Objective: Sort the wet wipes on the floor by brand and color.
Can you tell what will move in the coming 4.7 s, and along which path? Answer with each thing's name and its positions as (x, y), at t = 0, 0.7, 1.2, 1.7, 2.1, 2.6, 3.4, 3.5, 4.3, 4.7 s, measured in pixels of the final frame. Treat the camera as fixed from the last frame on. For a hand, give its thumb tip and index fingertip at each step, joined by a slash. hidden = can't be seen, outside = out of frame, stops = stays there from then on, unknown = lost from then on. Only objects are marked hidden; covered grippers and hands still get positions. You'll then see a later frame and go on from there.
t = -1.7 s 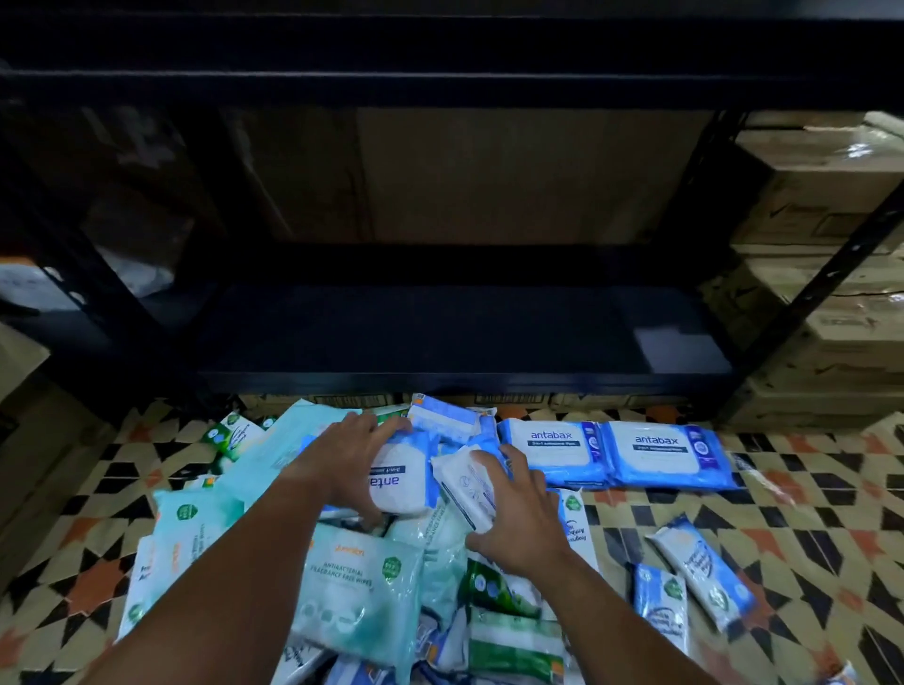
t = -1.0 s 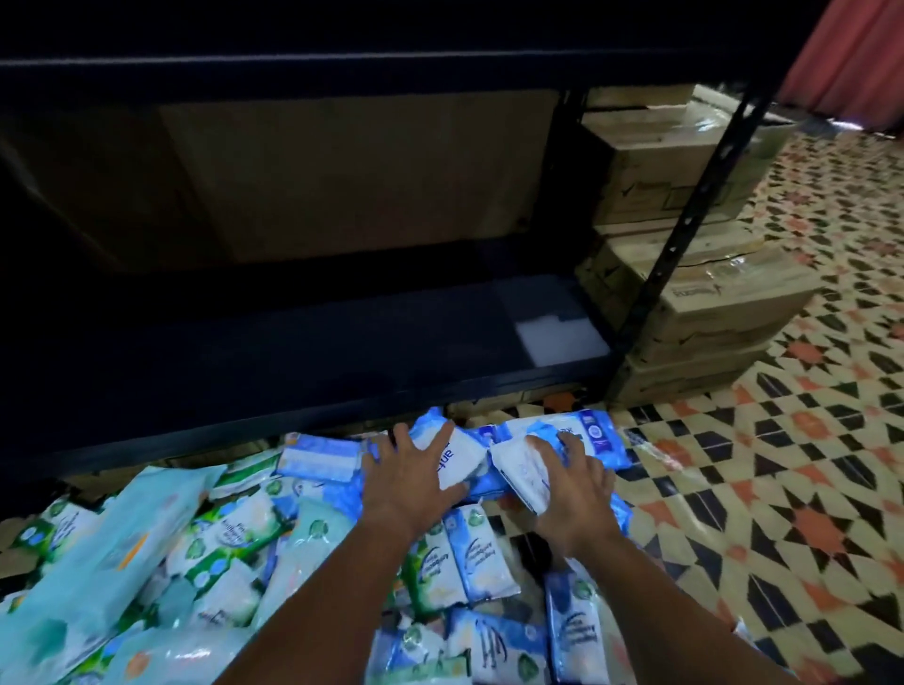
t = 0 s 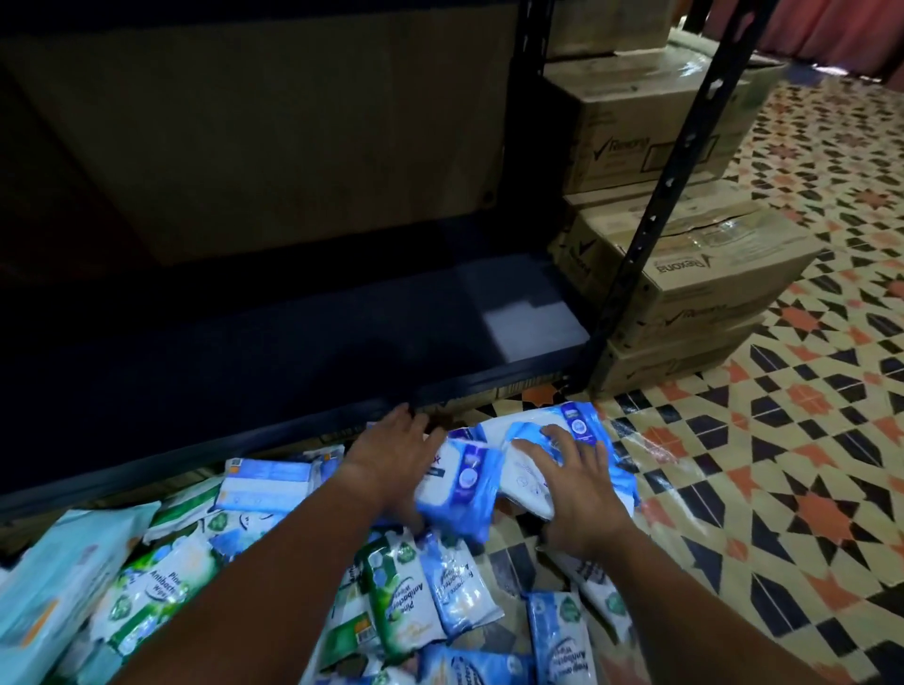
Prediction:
large blue Antabax wipes pack: (435, 477) (429, 464) (429, 464) (426, 463) (419, 464) stops
large blue Antabax wipes pack: (551, 476) (568, 434) (551, 435) (549, 439) (549, 440) (542, 434) (548, 429) stops
large teal Guardian wipes pack: (264, 593) (264, 593) (264, 593) (264, 593) (264, 593) (264, 593) (264, 593) (264, 593) (264, 593) outside
left hand: (413, 519)/(441, 428) (454, 507)/(424, 415) (457, 507)/(425, 418) (481, 490)/(432, 415) (412, 451)/(377, 438) (415, 444)/(389, 434) (375, 477)/(391, 451) (309, 502)/(331, 485) outside outside
right hand: (549, 522)/(521, 437) (549, 419)/(529, 410) (519, 441)/(507, 403) (529, 423)/(539, 388) (555, 406)/(580, 388) (546, 403)/(568, 381) (469, 447)/(477, 419) (435, 476)/(439, 439) outside/(180, 665) outside/(315, 558)

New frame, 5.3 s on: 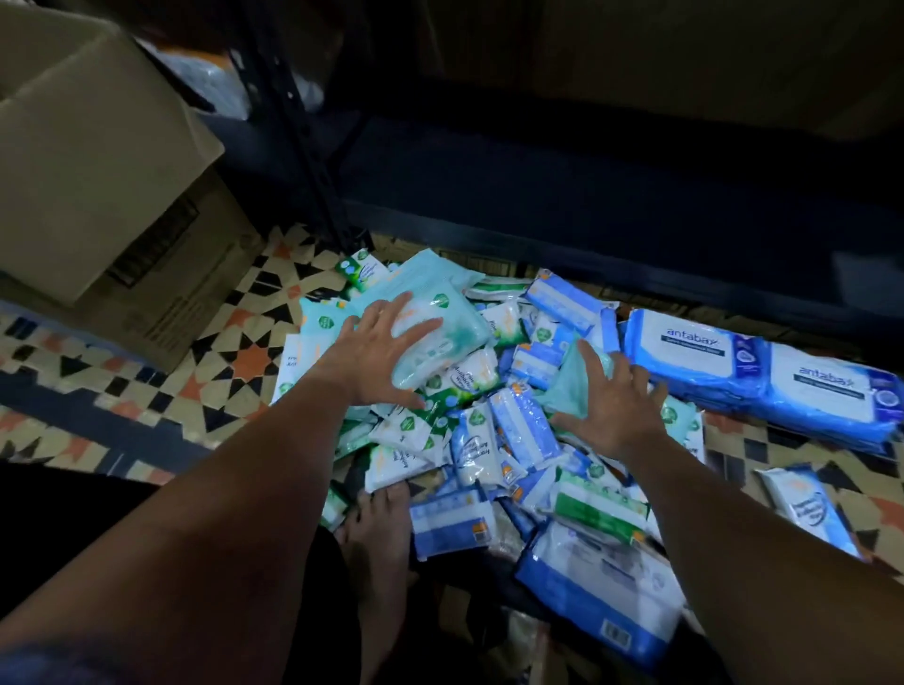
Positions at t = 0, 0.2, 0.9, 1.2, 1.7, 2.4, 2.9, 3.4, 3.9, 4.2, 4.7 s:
large teal Guardian wipes pack: (428, 331) (420, 327) (331, 319) (323, 322) stops
large teal Guardian wipes pack: (582, 388) (577, 389) (567, 361) (567, 361) (567, 361) (700, 400) (724, 447) (717, 460) (694, 451) (650, 443) (670, 460)
left hand: (425, 404)/(436, 313) (412, 386)/(413, 304) (375, 341)/(335, 280) (456, 377)/(452, 308) (474, 415)/(478, 345) (485, 341)/(466, 282) (573, 407)/(591, 354) (521, 363)/(512, 312) (531, 376)/(518, 341) (512, 449)/(534, 392) (611, 503)/(655, 429)
right hand: (549, 415)/(584, 338) (557, 432)/(582, 341) (487, 363)/(518, 308) (463, 365)/(473, 312) (506, 398)/(524, 326) (637, 412)/(725, 355) (642, 452)/(732, 399) (639, 461)/(725, 411) (628, 457)/(706, 401) (595, 462)/(647, 391) (637, 515)/(665, 449)

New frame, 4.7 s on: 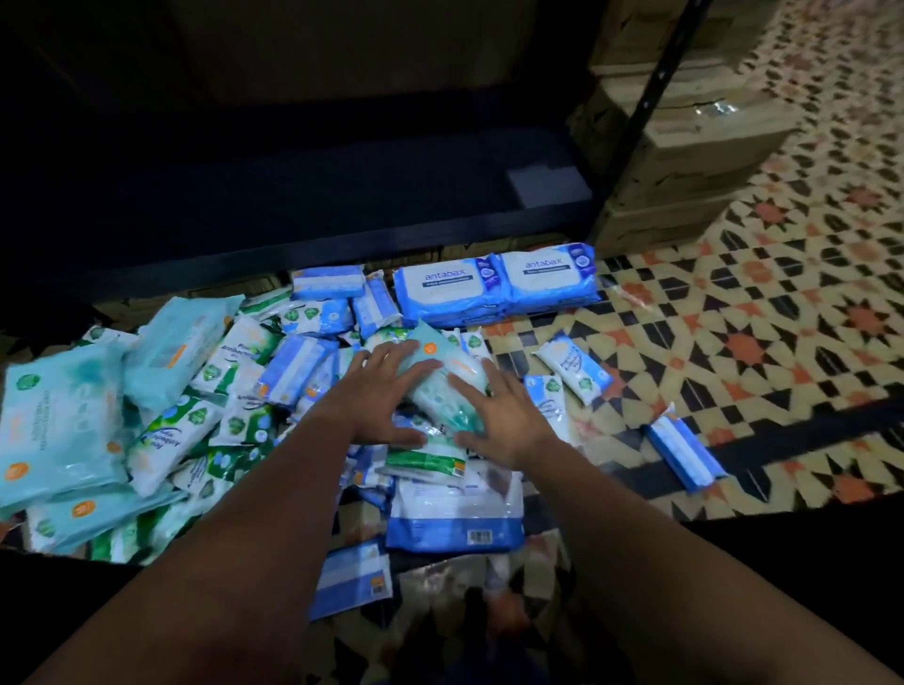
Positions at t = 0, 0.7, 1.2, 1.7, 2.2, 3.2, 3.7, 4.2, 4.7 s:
large blue Antabax wipes pack: (455, 511) (446, 515) (452, 465) (459, 393) (467, 397) (506, 274) (500, 262) (502, 275) (501, 271)
left hand: (427, 437)/(436, 360) (405, 468)/(444, 390) (383, 442)/(404, 366) (392, 421)/(393, 350) (394, 420)/(403, 361) (460, 299)/(443, 254) (481, 283)/(431, 248) (487, 265)/(425, 260) (479, 279)/(427, 260)
right hand: (455, 434)/(454, 372) (476, 549)/(459, 474) (463, 481)/(446, 465) (457, 394)/(464, 382) (491, 381)/(416, 409) (499, 302)/(485, 233) (491, 271)/(507, 219) (550, 262)/(576, 252) (547, 259)/(575, 253)

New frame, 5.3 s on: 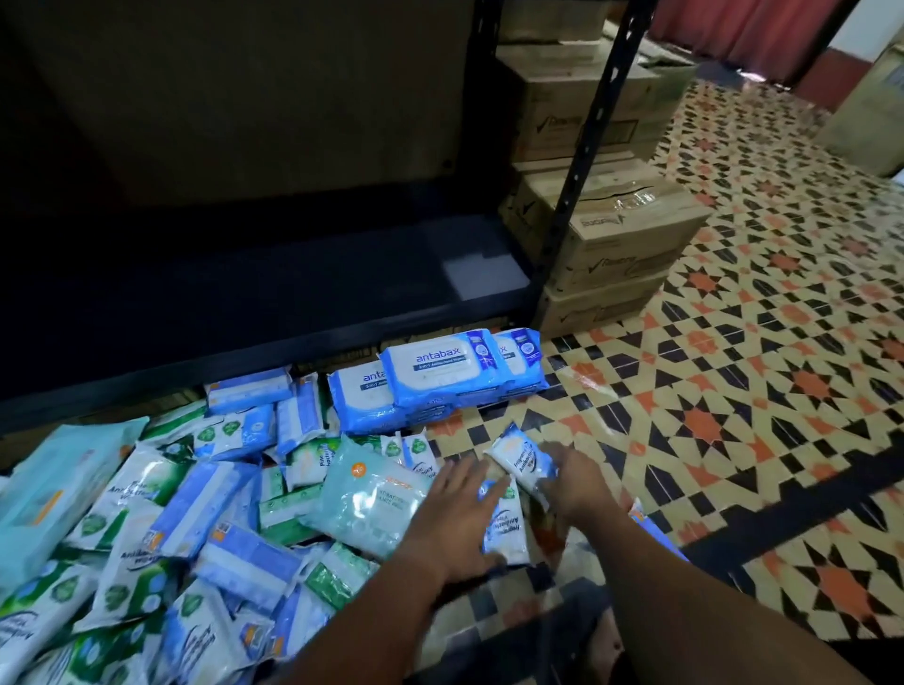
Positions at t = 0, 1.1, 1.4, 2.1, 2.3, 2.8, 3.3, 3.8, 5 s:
large teal Guardian wipes pack: (370, 501) (370, 501) (370, 501) (370, 501) (370, 501) (370, 501) (370, 501) (375, 502) (139, 520)
small blue fragrance-free wipes pack: (525, 462) (531, 457) (578, 457) (566, 428) (566, 418) (561, 411) (560, 411) (566, 420) (566, 420)
small blue fragrance-free wipes pack: (504, 523) (518, 536) (545, 520) (527, 450) (531, 437) (530, 420) (525, 426) stops
left hand: (504, 553)/(507, 469) (488, 523)/(519, 504) (507, 531)/(532, 486) (554, 442)/(484, 411) (557, 430)/(501, 415) (538, 416)/(516, 401) (523, 430)/(516, 406) (296, 484)/(296, 454) (297, 502)/(251, 467)
right hand: (543, 482)/(540, 448) (534, 484)/(538, 448) (563, 488)/(594, 435) (555, 447)/(586, 412) (555, 431)/(588, 395) (561, 422)/(571, 395) (556, 420)/(567, 395) (382, 555)/(405, 453) (266, 453)/(273, 435)

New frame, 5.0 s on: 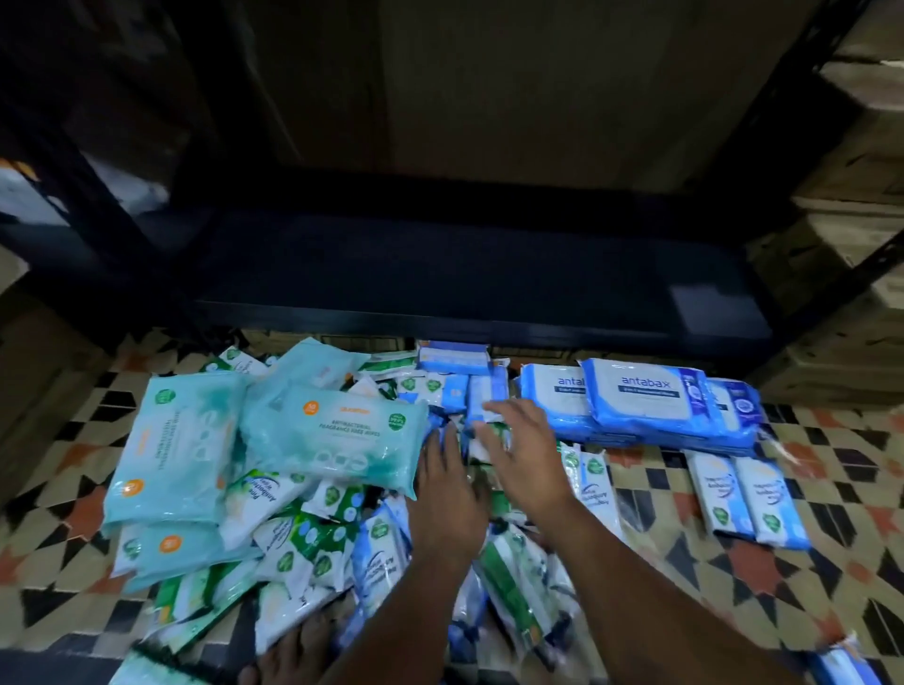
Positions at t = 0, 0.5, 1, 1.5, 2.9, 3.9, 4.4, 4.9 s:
small blue fragrance-free wipes pack: (596, 490) (584, 493) (590, 498) (656, 534) (655, 498) (645, 486) (657, 487) (657, 487)
small blue fragrance-free wipes pack: hidden (583, 578) (590, 579) (614, 566) (631, 488) (622, 484) (634, 485) (638, 488)
left hand: (478, 476)/(445, 428) (596, 523)/(578, 452) (606, 610)/(571, 517) (611, 583)/(610, 535) (656, 499)/(639, 460) (638, 539)/(628, 492) (655, 533)/(663, 494) (655, 531)/(665, 491)
right hand: (476, 423)/(480, 408) (579, 519)/(597, 511) (595, 534)/(604, 517) (679, 565)/(689, 540) (684, 520)/(692, 498) (674, 513)/(663, 493) (695, 504)/(701, 479) (746, 518)/(762, 493)

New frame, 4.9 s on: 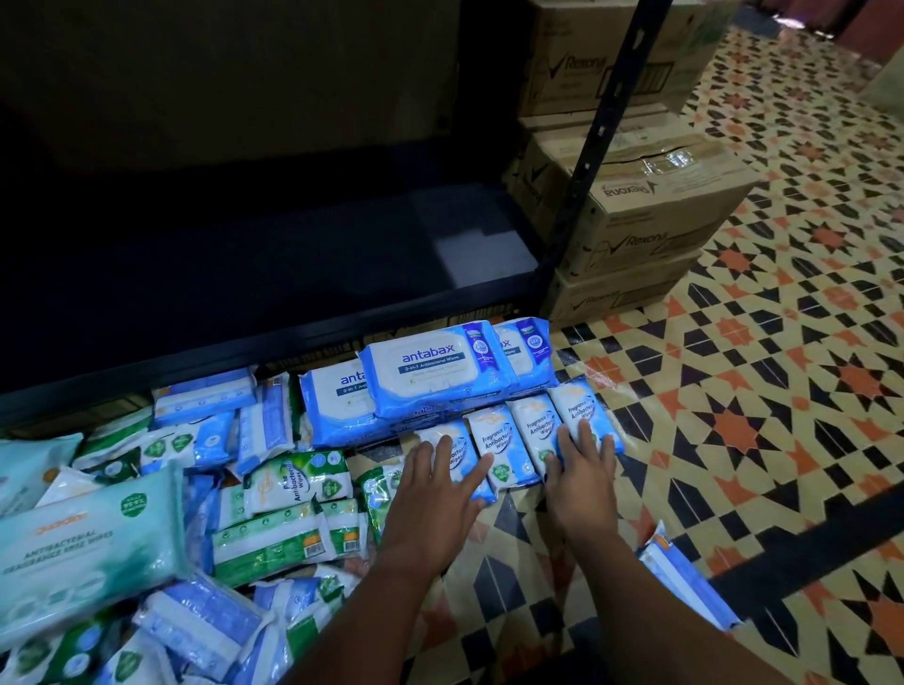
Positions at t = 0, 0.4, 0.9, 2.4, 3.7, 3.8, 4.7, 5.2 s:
small green pine wipes pack: (381, 496) (381, 496) (381, 496) (379, 468) outside outside stops
bunch of small green wipes packs: (285, 513) (285, 513) (285, 513) (303, 502) outside outside stops
left hand: (480, 501)/(482, 455) (453, 498)/(458, 448) (319, 516)/(307, 455) (302, 536)/(285, 451) outside outside (202, 425)/(209, 383) (180, 442)/(200, 420)
right hand: (557, 453)/(568, 422) (526, 454)/(537, 425) (362, 517)/(395, 473) (344, 528)/(350, 463) outside outside (274, 452)/(251, 407) (307, 464)/(258, 415)

